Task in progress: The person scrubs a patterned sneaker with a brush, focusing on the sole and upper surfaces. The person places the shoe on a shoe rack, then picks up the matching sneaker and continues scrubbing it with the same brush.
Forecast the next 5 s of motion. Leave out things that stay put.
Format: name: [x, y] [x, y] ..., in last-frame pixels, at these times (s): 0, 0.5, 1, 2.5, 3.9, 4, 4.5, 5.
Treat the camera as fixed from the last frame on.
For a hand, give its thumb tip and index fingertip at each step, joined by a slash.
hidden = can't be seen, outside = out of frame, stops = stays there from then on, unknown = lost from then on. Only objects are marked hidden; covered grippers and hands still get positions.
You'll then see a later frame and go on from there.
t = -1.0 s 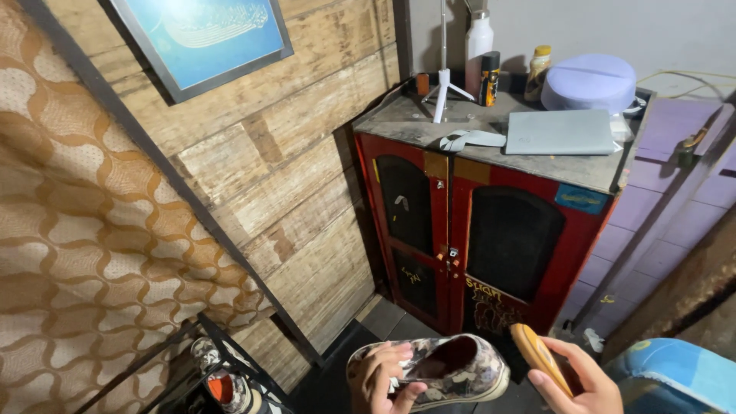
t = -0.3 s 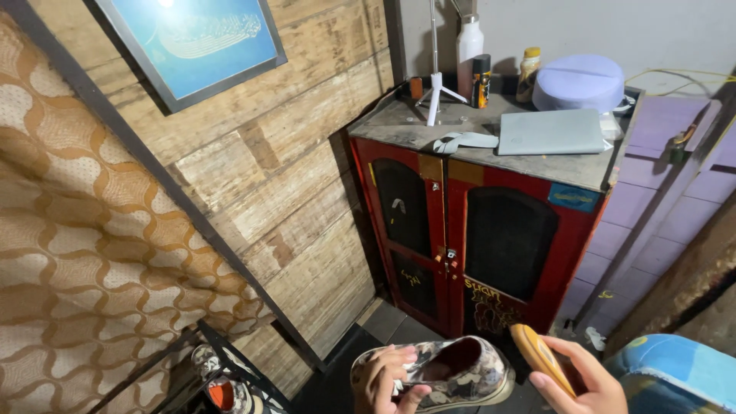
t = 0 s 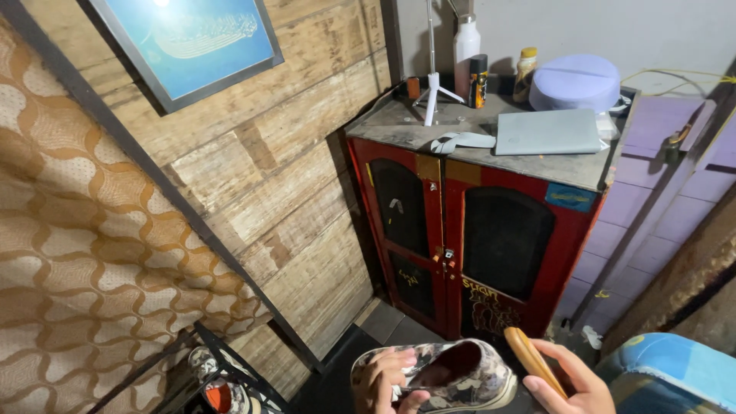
patterned sneaker: [440, 376] [438, 374] [436, 377] [415, 367] [425, 372] [425, 373] [426, 360] [431, 359]
wooden shoe brush: [534, 365] [546, 371] [522, 359] [504, 348] [506, 362] [491, 372] [493, 359] [494, 338]
left hand: [424, 394]/[408, 385] [423, 388]/[407, 382] [429, 385]/[415, 383] [408, 384]/[391, 381] [418, 372]/[401, 379] [424, 374]/[407, 373] [410, 357]/[404, 363] [411, 362]/[412, 360]
right hand: [525, 373]/[530, 344] [541, 388]/[543, 346] [509, 372]/[520, 335] [492, 359]/[504, 333] [489, 380]/[509, 334] [485, 391]/[492, 341] [492, 388]/[495, 339] [497, 366]/[505, 323]

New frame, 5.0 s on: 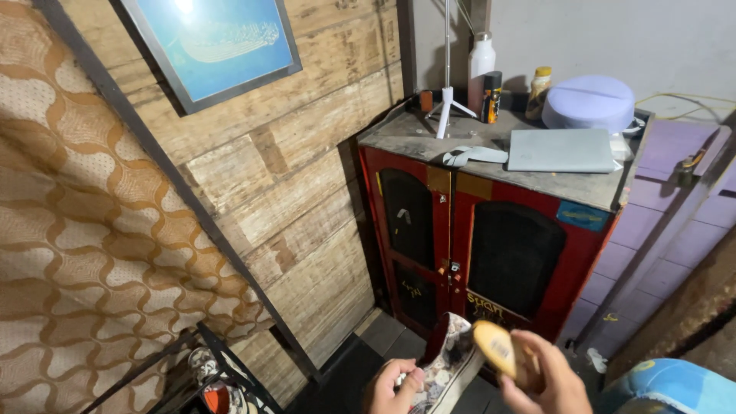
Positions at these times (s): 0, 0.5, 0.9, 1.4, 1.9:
patterned sneaker: [437, 370] [426, 363] [423, 364] [416, 370] [424, 373]
wooden shoe brush: [503, 352] [495, 335] [499, 314] [522, 324] [501, 340]
left hand: [418, 373]/[418, 371] [412, 371]/[409, 367] [408, 370]/[406, 370] [400, 378]/[399, 376] [406, 386]/[406, 385]
right hand: [505, 380]/[515, 337] [498, 362]/[507, 321] [499, 336]/[510, 302] [521, 345]/[538, 313] [505, 369]/[520, 330]

